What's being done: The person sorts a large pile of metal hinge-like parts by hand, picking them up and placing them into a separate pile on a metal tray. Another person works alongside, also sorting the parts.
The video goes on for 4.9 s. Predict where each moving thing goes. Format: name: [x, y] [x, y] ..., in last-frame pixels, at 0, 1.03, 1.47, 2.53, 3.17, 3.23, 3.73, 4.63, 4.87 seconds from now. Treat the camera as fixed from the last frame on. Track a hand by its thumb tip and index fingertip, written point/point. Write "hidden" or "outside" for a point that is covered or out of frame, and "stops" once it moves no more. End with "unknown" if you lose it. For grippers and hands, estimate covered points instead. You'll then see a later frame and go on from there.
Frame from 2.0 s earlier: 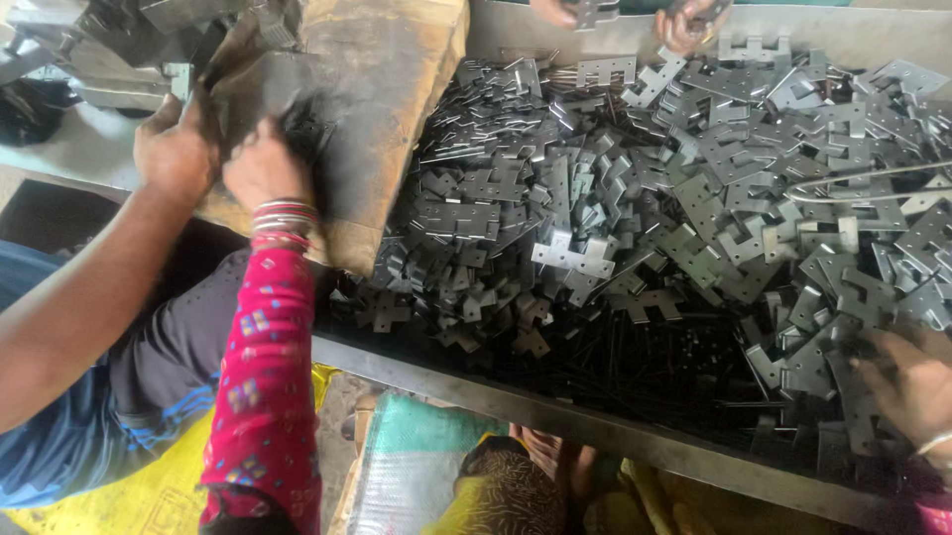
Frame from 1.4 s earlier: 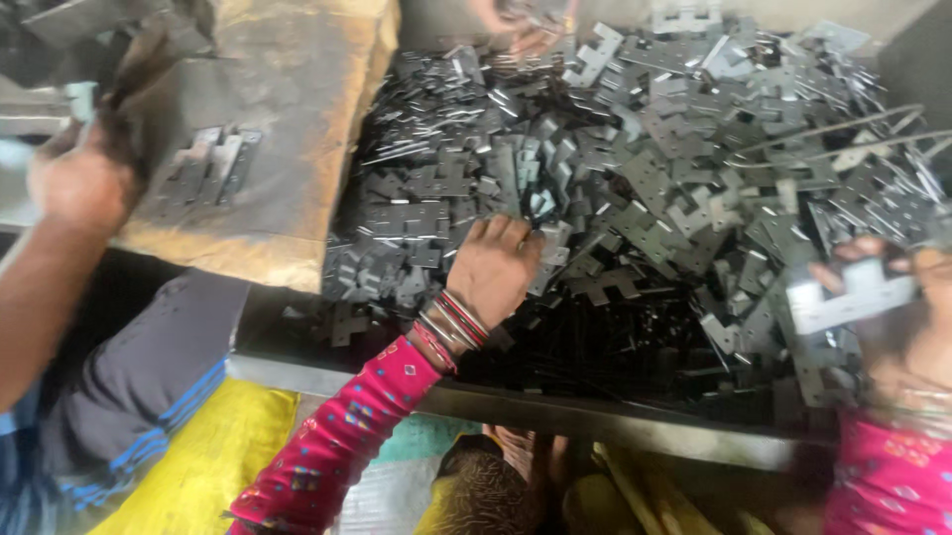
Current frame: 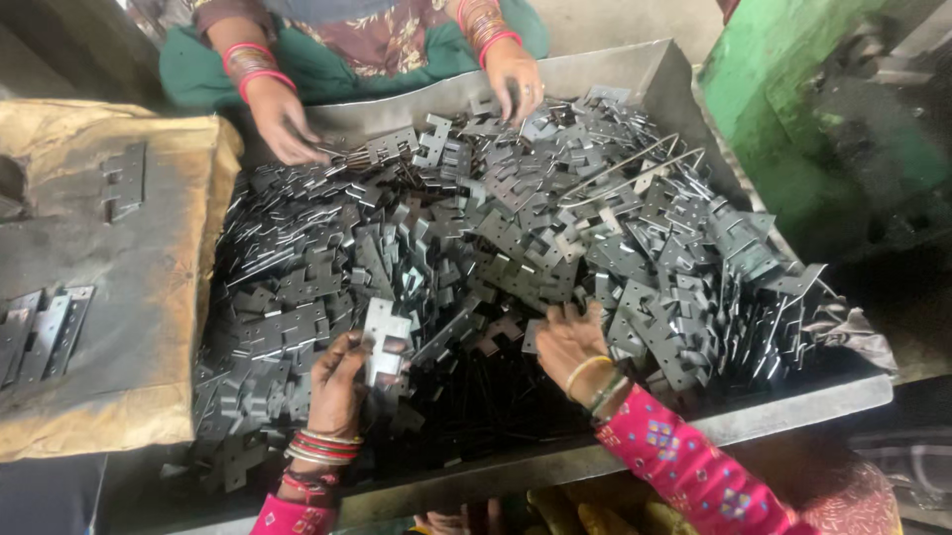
narrow steel hinge leaf: [387, 342] [413, 336] [117, 304] [88, 345] stops
notched steel hinge leaf: [534, 336] [392, 347] [117, 308] [113, 342] stops
narrow steel hinge leaf: hidden hidden hidden [459, 321] [415, 328] [411, 324] [416, 326] [422, 328] [426, 330]
notched steel hinge leaf: hidden hidden [612, 311] [543, 328] [542, 338] [559, 325] [531, 343] [503, 379] [514, 373]
left hand: [361, 347]/[372, 338] [391, 369]/[386, 338] [127, 329]/[91, 299] [441, 352]/[432, 343] [394, 333]/[396, 319] [392, 333]/[396, 318] [394, 332]/[402, 318] [404, 333]/[407, 319] [405, 336]/[408, 321]
right hand: [552, 352]/[550, 335] [596, 350]/[618, 325] [628, 328]/[639, 312] [555, 350]/[558, 331] [550, 358]/[544, 331] [548, 342]/[548, 323] [548, 356]/[539, 335] [524, 380]/[516, 372] [538, 381]/[527, 369]

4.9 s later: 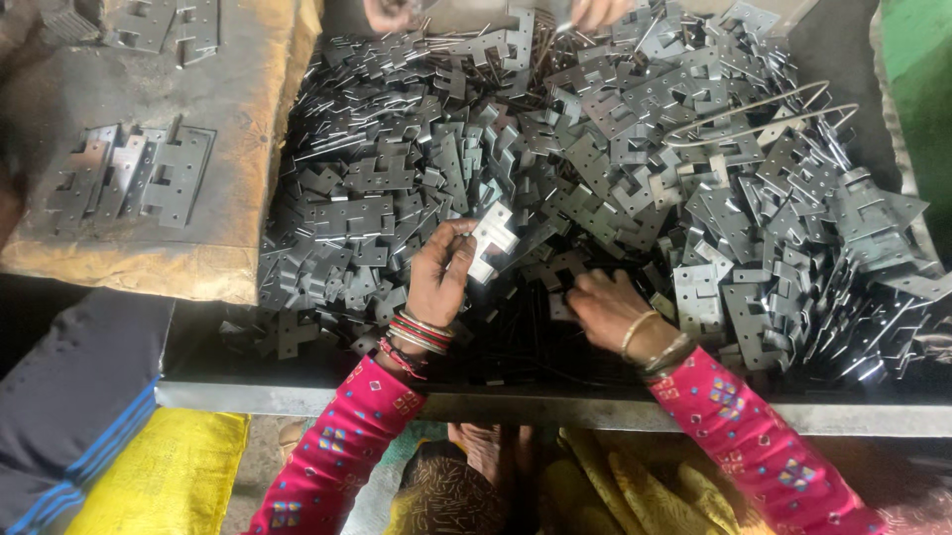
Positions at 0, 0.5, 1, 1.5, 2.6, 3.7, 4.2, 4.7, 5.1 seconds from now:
narrow steel hinge leaf: [492, 241] [496, 237] [466, 218] [149, 68] hidden hidden hidden hidden hidden
notched steel hinge leaf: [564, 305] [640, 274] [455, 234] [164, 72] hidden hidden hidden hidden hidden
narrow steel hinge leaf: hidden hidden hidden hidden [533, 240] [491, 231] [552, 290] [192, 135] [121, 189]
notched steel hinge leaf: hidden hidden hidden [688, 265] [620, 265] [600, 256] [563, 286] [208, 137] [149, 192]
notched steel hinge leaf: hidden hidden hidden hidden hidden hidden hidden [698, 269] [678, 273]
left hand: [469, 242]/[475, 227] [489, 248]/[487, 230] [442, 258]/[433, 222] [161, 92]/[139, 63] [531, 262]/[530, 254] [487, 226]/[492, 229] [554, 307]/[540, 251] [178, 172]/[166, 138] [336, 218]/[318, 197]
right hand: [588, 319]/[578, 304] [642, 232]/[623, 224] [614, 278]/[644, 250] [661, 279]/[696, 246] [618, 271]/[617, 256] [595, 274]/[599, 258] [568, 259]/[553, 247] [674, 291]/[703, 275] [667, 303]/[698, 280]

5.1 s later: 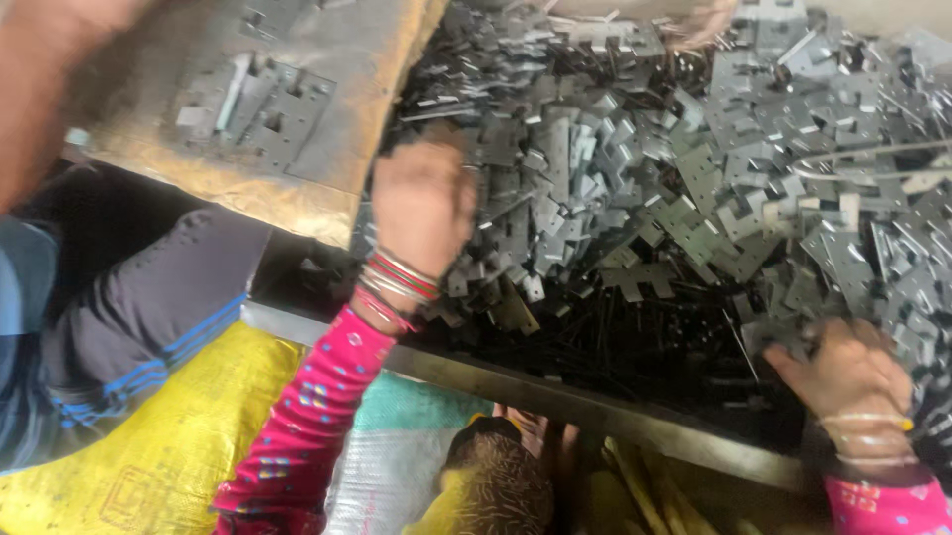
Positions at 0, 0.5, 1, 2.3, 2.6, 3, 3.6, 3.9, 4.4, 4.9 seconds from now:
narrow steel hinge leaf: hidden hidden [601, 287] [295, 103] [283, 106] [283, 106] hidden hidden hidden hidden
notched steel hinge leaf: [796, 327] [914, 345] [666, 311] [310, 109] [308, 115] [308, 115] hidden hidden hidden hidden
notched steel hinge leaf: hidden hidden hidden [755, 317] [765, 320] outside [667, 309] [811, 288] [711, 322] [604, 295]
steel hinge pin: hidden hidden hidden hidden hidden hidden hidden [702, 288] [691, 328] [600, 294]
left hand: [459, 190]/[448, 166] [573, 320]/[576, 315] [575, 282]/[570, 270] [294, 125]/[282, 75] [432, 201]/[425, 178] [536, 332]/[534, 336] [570, 295]/[566, 285] [566, 297]/[566, 283] [582, 295]/[580, 298] [598, 319]/[599, 282]
right hand: [772, 356]/[817, 340] [921, 334]/[880, 324] [679, 337]/[690, 325] [772, 370]/[752, 338] [777, 326]/[800, 320] outside [670, 331]/[684, 317] [756, 275]/[761, 271] [693, 307]/[669, 299] [619, 304]/[609, 278]

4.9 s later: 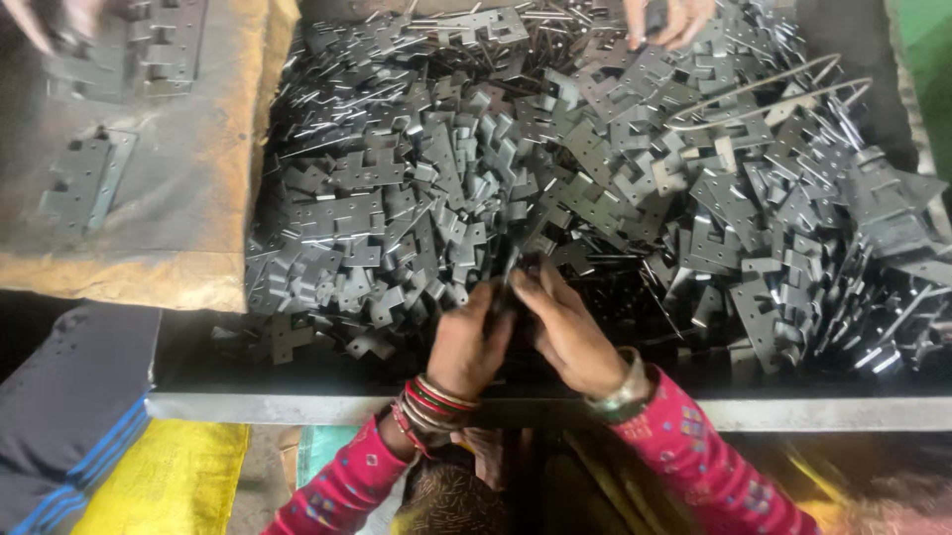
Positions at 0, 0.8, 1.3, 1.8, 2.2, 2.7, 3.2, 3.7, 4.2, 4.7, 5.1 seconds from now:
narrow steel hinge leaf: [501, 294] [120, 178] stops
notched steel hinge leaf: [515, 282] [140, 182] stops
narrow steel hinge leaf: hidden hidden hidden [509, 311] [488, 265] [477, 260] [18, 154] [48, 176] [48, 176] [48, 176] hidden
notched steel hinge leaf: hidden [721, 235] [695, 275] [583, 291] [712, 237] [479, 277] [54, 156] [89, 176] [89, 176] [89, 176] hidden
narrow steel hinge leaf: hidden hidden hidden hidden hidden hidden hidden hidden hidden [525, 248] [503, 264]
notched steel hinge leaf: hidden hidden hidden hidden hidden hidden [666, 253] [684, 262] [678, 262] [627, 250] [657, 291]
left hand: [511, 307]/[504, 272] [367, 250]/[366, 232] [465, 307]/[469, 304] [493, 311]/[490, 298] [460, 277]/[455, 258] [457, 289]/[451, 256] [27, 154]/outside [478, 295]/[488, 280] [557, 274]/[557, 268] [496, 252]/[494, 228] [499, 258]/[511, 242]
right hand: [525, 289]/[515, 265] [704, 262]/[716, 255] [697, 259]/[681, 249] [591, 314]/[597, 292] [687, 233]/[673, 233] [526, 306]/[517, 271] [667, 286]/[680, 256] [752, 254]/[714, 253] [653, 261]/[649, 254] [630, 270]/[636, 261] [657, 248]/[631, 250]

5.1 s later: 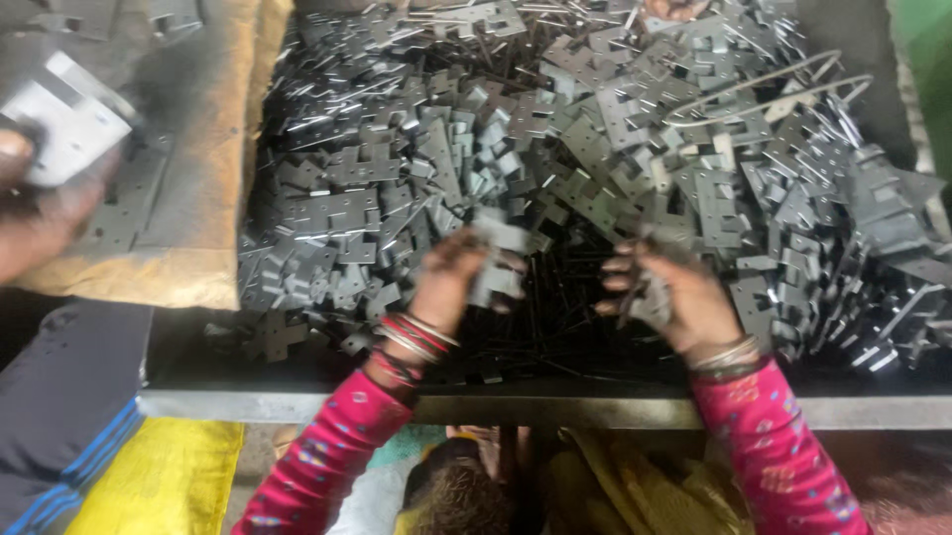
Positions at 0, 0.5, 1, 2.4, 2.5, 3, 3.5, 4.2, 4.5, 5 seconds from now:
narrow steel hinge leaf: [498, 260] [267, 85] hidden hidden hidden hidden hidden hidden hidden hidden
notched steel hinge leaf: [653, 285] [276, 76] hidden hidden hidden hidden hidden hidden hidden hidden
narrow steel hinge leaf: hidden hidden hidden [456, 258] [465, 273] [464, 258] [439, 253] [360, 211] [102, 151] [105, 158]
notched steel hinge leaf: hidden [649, 264] [648, 262] [613, 275] [564, 328] [584, 295] [606, 262] [379, 214] [128, 149] [143, 162]
left hand: [494, 254]/[507, 238] [273, 161]/[260, 132] [335, 168]/[320, 146] [420, 234]/[424, 216] [429, 246]/[438, 227] [413, 277]/[441, 234] [420, 244]/[434, 231] [334, 266]/[336, 229] [127, 184]/[85, 145] [353, 300]/[340, 269]
right hand: [653, 242]/[628, 245] [628, 291]/[653, 260] [675, 286]/[685, 273] [592, 301]/[587, 299] [569, 339]/[568, 330] [548, 326]/[549, 316] [588, 256]/[576, 252] [512, 331]/[517, 301] [523, 349]/[528, 322] [524, 345]/[536, 320]

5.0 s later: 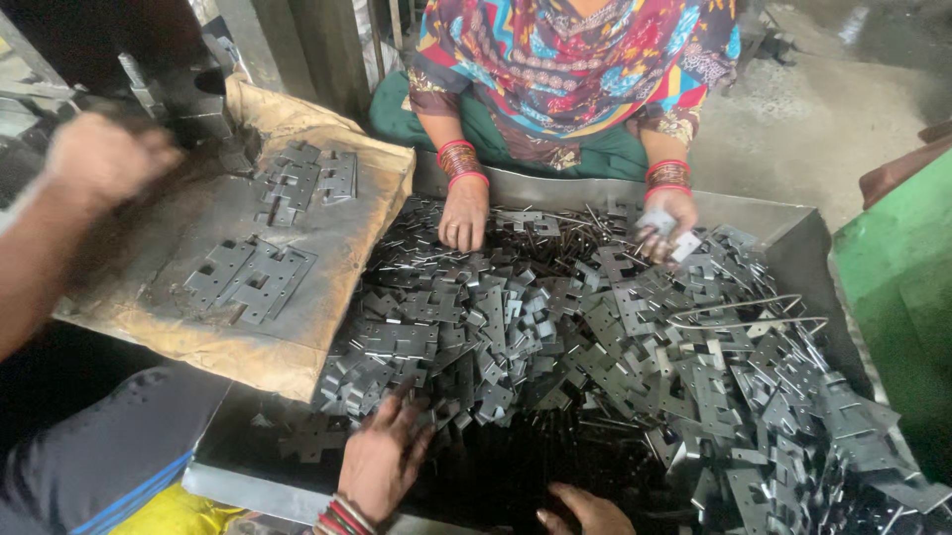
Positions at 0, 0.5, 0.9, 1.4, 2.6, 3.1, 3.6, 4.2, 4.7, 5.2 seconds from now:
left hand: [420, 427]/[415, 398] [430, 445]/[426, 428] [429, 454]/[422, 443] [427, 460]/[418, 458] [422, 457]/[413, 444] [427, 452]/[416, 446] [430, 451]/[419, 441] [432, 460]/[422, 452] [426, 463]/[417, 454] [373, 440]/[387, 434]
right hand: [545, 512]/[555, 490] [558, 512]/[569, 488] [556, 514]/[566, 488] [560, 514]/[575, 496] [556, 501]/[573, 490] [560, 500]/[570, 487] [560, 496]/[570, 489] [558, 504]/[568, 498] [564, 509]/[578, 506] [572, 509]/[584, 505]

